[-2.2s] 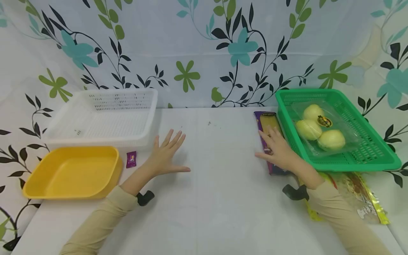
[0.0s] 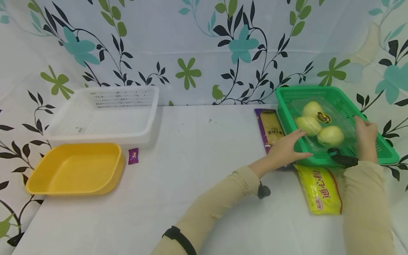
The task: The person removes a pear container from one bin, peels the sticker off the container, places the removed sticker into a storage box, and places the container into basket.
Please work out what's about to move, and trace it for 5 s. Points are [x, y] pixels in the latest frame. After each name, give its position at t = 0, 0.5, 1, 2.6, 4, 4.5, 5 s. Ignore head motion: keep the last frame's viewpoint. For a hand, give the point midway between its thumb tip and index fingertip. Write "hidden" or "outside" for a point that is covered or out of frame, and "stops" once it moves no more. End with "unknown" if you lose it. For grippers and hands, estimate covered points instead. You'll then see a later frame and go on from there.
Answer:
clear plastic container of pears: [322, 125] [322, 125] [323, 124] [324, 121] [333, 112] [329, 109] [304, 126]
black and yellow sticker with white back: [324, 118] [324, 118] [324, 116] [325, 112] [338, 101] [333, 98] [305, 115]
left hand: [305, 143] [314, 146] [307, 146] unknown

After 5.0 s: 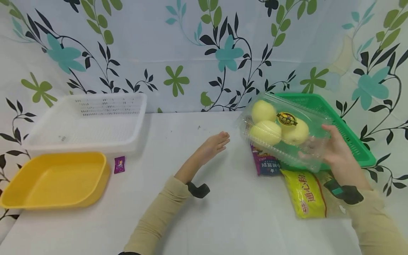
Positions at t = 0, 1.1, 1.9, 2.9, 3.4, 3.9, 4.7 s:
clear plastic container of pears: [284, 130] [236, 143] [206, 166] stops
black and yellow sticker with white back: [287, 119] [238, 139] [207, 158] stops
left hand: [223, 133] [197, 150] [170, 176] [169, 179] [166, 178] stops
right hand: [311, 130] [260, 139] [230, 152] [226, 154] [231, 148] [236, 126] [200, 148]

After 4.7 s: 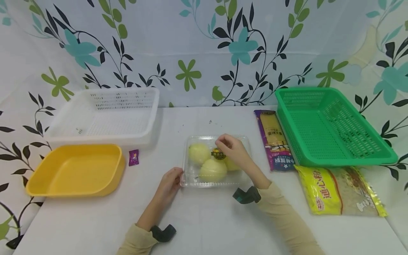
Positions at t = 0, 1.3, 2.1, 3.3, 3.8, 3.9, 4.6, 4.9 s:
black and yellow sticker with white back: [219, 154] [217, 154] [221, 153] [223, 151] [225, 152] [226, 151] [231, 149] [233, 149]
right hand: [214, 143] [210, 157] [214, 152] [223, 151] [226, 151] [227, 150] [234, 148] [236, 148]

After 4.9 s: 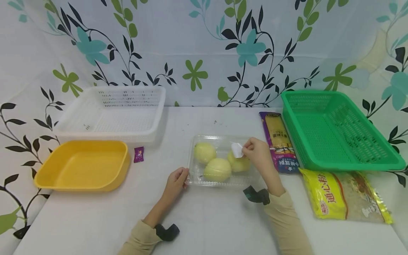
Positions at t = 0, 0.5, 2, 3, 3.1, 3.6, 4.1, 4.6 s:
black and yellow sticker with white back: [237, 149] [235, 147] [116, 142] [105, 162] [105, 162] [109, 175] stops
left hand: [185, 173] [183, 174] [86, 177] [78, 181] [77, 182] [77, 182] [78, 181] [80, 170]
right hand: [241, 148] [241, 144] [124, 141] [111, 160] [110, 161] [107, 162] [108, 157] [137, 143]

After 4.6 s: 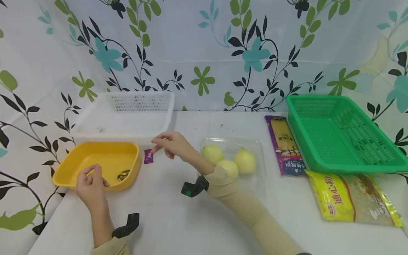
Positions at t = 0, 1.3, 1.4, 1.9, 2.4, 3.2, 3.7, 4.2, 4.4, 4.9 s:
clear plastic container of pears: [231, 164] [231, 164] [231, 164] [231, 164] [231, 163] [227, 159] [215, 147] [188, 126] [175, 121] [163, 118]
left hand: [96, 169] [183, 159] [186, 161] [191, 165] [193, 168] [191, 166] [174, 154] [143, 134] [133, 130] [124, 126]
right hand: [150, 143] [265, 157] [264, 158] [261, 161] [260, 172] [258, 166] [247, 156] [220, 132] [206, 128] [193, 123]

